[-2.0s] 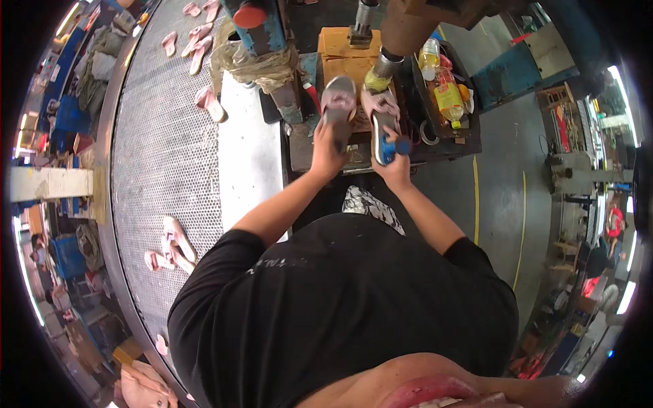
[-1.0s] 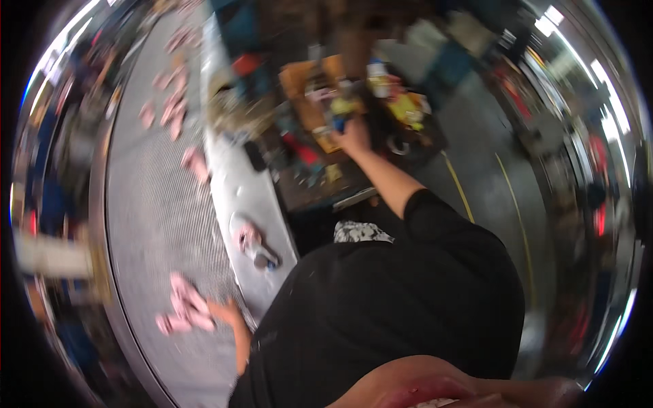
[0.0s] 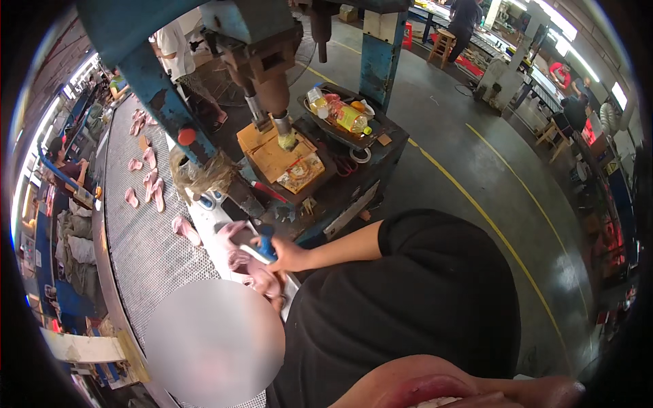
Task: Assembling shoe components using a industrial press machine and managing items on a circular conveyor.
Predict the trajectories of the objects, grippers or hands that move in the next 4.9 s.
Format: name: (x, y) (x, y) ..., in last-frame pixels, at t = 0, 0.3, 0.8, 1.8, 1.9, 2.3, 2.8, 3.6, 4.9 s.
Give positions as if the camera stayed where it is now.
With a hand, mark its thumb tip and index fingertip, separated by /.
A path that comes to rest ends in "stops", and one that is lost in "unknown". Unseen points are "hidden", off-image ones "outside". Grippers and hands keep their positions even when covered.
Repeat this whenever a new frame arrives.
metal shoe last with blue handle: (255, 243) (260, 253) (299, 181) (294, 138) (294, 142) (284, 148) (288, 171) (261, 255) (280, 157)
pink bow sandal: (234, 235) (160, 240) stops
pink bow sandal: (253, 271) (208, 254) (282, 171) (271, 138) (269, 142) (266, 141) (272, 162) (166, 237) (166, 237)
pink bow sandal: (198, 375) (198, 375) (198, 375) (198, 375) (198, 375) (198, 375) (187, 333) (215, 252) (265, 142)
left hand: (266, 285)/(263, 270) (211, 259)/(223, 247) (296, 232)/(292, 225) (280, 293)/(270, 290) (273, 300)/(263, 296) (203, 354)/(199, 358) (195, 341)/(197, 342) (222, 255)/(231, 246) (240, 304)/(229, 301)
right hand: (266, 268)/(255, 240) (292, 272)/(268, 253) (310, 203)/(302, 179) (299, 159)/(304, 142) (298, 159)/(304, 142) (288, 163)/(298, 149) (296, 195)/(302, 174) (296, 268)/(271, 247) (288, 178)/(296, 159)

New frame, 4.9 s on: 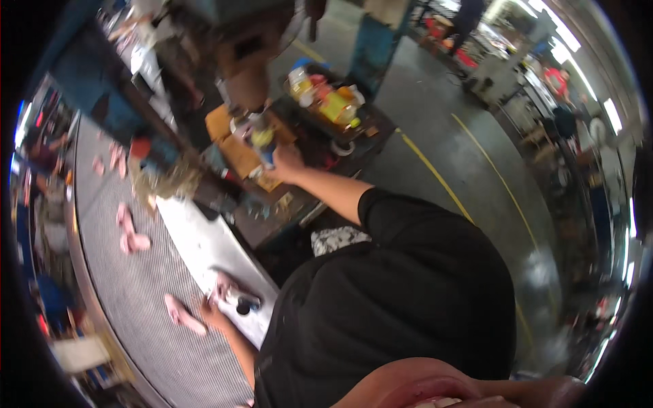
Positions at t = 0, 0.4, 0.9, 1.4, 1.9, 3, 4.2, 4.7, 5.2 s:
metal shoe last with blue handle: (260, 146) (269, 145) (269, 145) (269, 145) (269, 145) (254, 174) (236, 295) stops
metal shoe last with dark handle: (236, 294) (236, 294) (239, 288) (228, 260) (244, 256) (306, 185) (269, 134) (271, 130) (237, 235)
pink bow sandal: (223, 286) (223, 286) (229, 281) (217, 246) (134, 240) stops
pink bow sandal: (245, 129) (253, 126) (253, 126) (253, 126) (253, 126) (246, 151) (221, 288) stops
pink bow sandal: (184, 314) (183, 305) (183, 307) (229, 310) (201, 243) (291, 167) (258, 118) (262, 112) (227, 219)
pink bow sandal: hidden hidden hidden hidden hidden hidden (246, 385) (237, 376) (222, 308)
left hand: (216, 300)/(205, 297) (208, 315)/(196, 325) (203, 310)/(194, 323) (231, 308)/(231, 294) (210, 253)/(210, 241) (277, 193)/(261, 176) (261, 301)/(240, 305) (262, 372)/(258, 384) (235, 306)/(232, 293)
right hand: (268, 170)/(278, 149) (263, 276)/(244, 257) (261, 303)/(236, 285) (239, 283)/(232, 260) (272, 282)/(246, 257) (312, 213)/(312, 184) (274, 145)/(287, 123) (278, 149)/(290, 127) (246, 252)/(247, 228)

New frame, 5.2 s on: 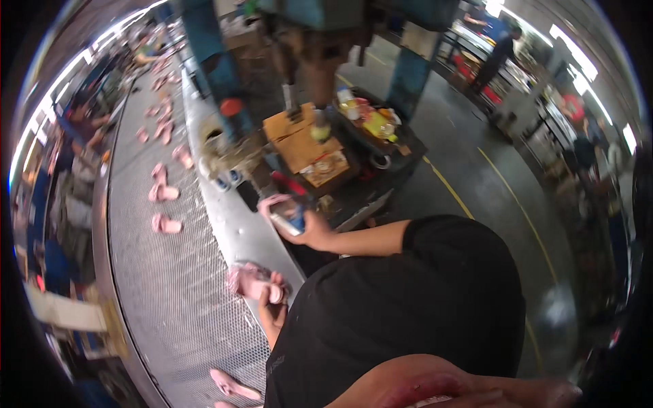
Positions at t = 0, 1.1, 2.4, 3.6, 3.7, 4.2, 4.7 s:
metal shoe last with dark handle: (287, 215) (327, 156) (319, 142) (295, 229) (310, 215) (323, 150) (328, 138)
pink bow sandal: (273, 207) (191, 181) stops
pink bow sandal: (254, 285) (315, 142) (307, 129) (167, 219) stops
pink bow sandal: (234, 386) (234, 386) (215, 367) (257, 226) (284, 211) (315, 139) (317, 122)
left hand: (266, 288)/(264, 277) (333, 235)/(327, 228) (224, 363)/(214, 367) (269, 228)/(278, 223) (300, 218)/(308, 216) (334, 243)/(329, 234) (317, 263)/(311, 255)
right hand: (291, 234)/(296, 213) (331, 178)/(334, 157) (324, 161)/(336, 149) (310, 253)/(295, 227) (314, 243)/(306, 216) (327, 176)/(332, 159) (329, 155)/(342, 135)

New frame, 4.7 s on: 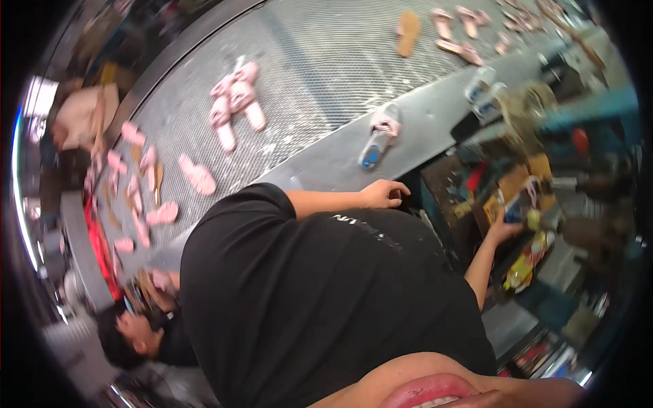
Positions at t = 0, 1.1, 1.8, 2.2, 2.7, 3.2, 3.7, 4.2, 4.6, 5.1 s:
metal shoe last with blue handle: (377, 143) (377, 143) (377, 143) (377, 143) (377, 143) (377, 143) (384, 137) (422, 164) (471, 251) (489, 258)
metal shoe last with dark handle: (517, 204) (462, 200) (462, 194) (508, 202) (511, 198) (515, 205) (515, 205) (515, 205) (515, 205) (508, 200)
pink bow sandal: (385, 125) (385, 125) (385, 125) (385, 125) (385, 125) (385, 125) (383, 118) (417, 48) stops
pink bow sandal: (530, 189) (475, 186) (426, 36) stops
pink bow sandal: (248, 104) (264, 120) (477, 181) (525, 195) (524, 188) (528, 191) (528, 191) (528, 191) (528, 191) (519, 193)
pink bow sandal: hidden (252, 99) (252, 99) (252, 99) (252, 99) (259, 98) (292, 107) (372, 82) (469, 214) (501, 239)
left hand: (395, 201)/(403, 193) (307, 139)/(315, 128) (453, 204)/(457, 192) (420, 219)/(426, 214) (373, 209)/(380, 202) (277, 105)/(253, 109) (296, 122)/(302, 116) (384, 89)/(395, 95) (445, 223)/(448, 216) (477, 211)/(494, 199)
right hand: (501, 206)/(518, 218) (446, 206)/(467, 199) (436, 212)/(458, 202) (481, 205)/(498, 210) (489, 202)/(508, 206) (439, 199)/(466, 198) (362, 163)/(378, 141) (391, 190)/(412, 169) (432, 247)/(464, 241) (457, 255)/(478, 260)

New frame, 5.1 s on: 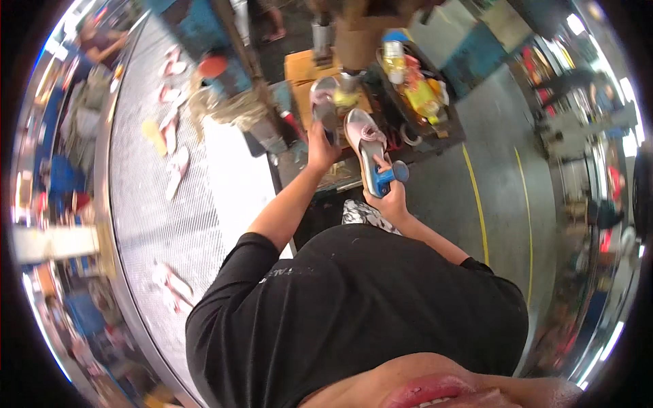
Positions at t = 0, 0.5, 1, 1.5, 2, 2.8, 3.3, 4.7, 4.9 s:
metal shoe last with blue handle: (373, 163) (332, 100) (340, 97) (340, 97) (294, 185) (316, 184) (336, 111) (344, 88) (347, 97)
metal shoe last with dark handle: (325, 114) (247, 238) stops
pink bow sandal: (323, 97) (239, 228) stops
pink bow sandal: (364, 135) (323, 80) (335, 73) (333, 73) (284, 160) (187, 148) stops
pink bow sandal: (175, 302) (175, 302) (175, 302) (175, 288) (207, 268) (284, 162) (324, 91) (334, 72) (338, 78)
pink bow sandal: (171, 278) (171, 278) (171, 278) (171, 278) (171, 278) (171, 278) (171, 278) (165, 238) (184, 224)
left hand: (336, 145)/(327, 123) (276, 246)/(251, 240) (247, 262)/(223, 260) (197, 264)/(185, 269) (225, 263)/(224, 251) (306, 186)/(309, 179) (300, 224)/(302, 216) (185, 245)/(174, 248) (199, 239)/(191, 239)
right hand: (366, 190)/(379, 168) (333, 128)/(346, 114) (351, 109)/(361, 104) (334, 120)/(353, 102) (293, 204)/(304, 178) (312, 216)/(310, 185) (336, 135)/(344, 111) (347, 111)/(364, 98) (348, 121)/(363, 106)

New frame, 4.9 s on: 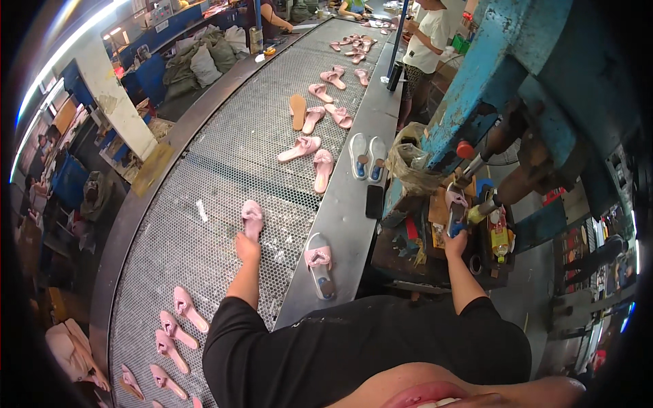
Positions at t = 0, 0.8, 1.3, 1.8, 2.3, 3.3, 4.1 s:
metal shoe last with blue handle: (456, 215) (371, 265) (444, 241) (450, 221) (448, 210) (454, 207) (390, 247)
pink bow sandal: (455, 198) (297, 173) stops
pink bow sandal: (251, 220) (316, 227) (455, 226) (457, 204) (449, 192) (452, 192) (380, 230)
pink bow sandal: (170, 350) (170, 350) (170, 350) (170, 350) (170, 350) (172, 328) (291, 299)
left hand: (252, 243)/(244, 237) (328, 233)/(336, 234) (411, 263)/(408, 252) (333, 279)/(326, 265) (333, 280)/(327, 267) (179, 329)/(174, 340) (300, 291)/(313, 283)
right hand: (443, 233)/(459, 228) (383, 291)/(389, 272) (431, 260)/(447, 243) (436, 238)/(452, 223) (436, 227)/(452, 224) (441, 225)/(464, 221) (386, 271)/(399, 249)

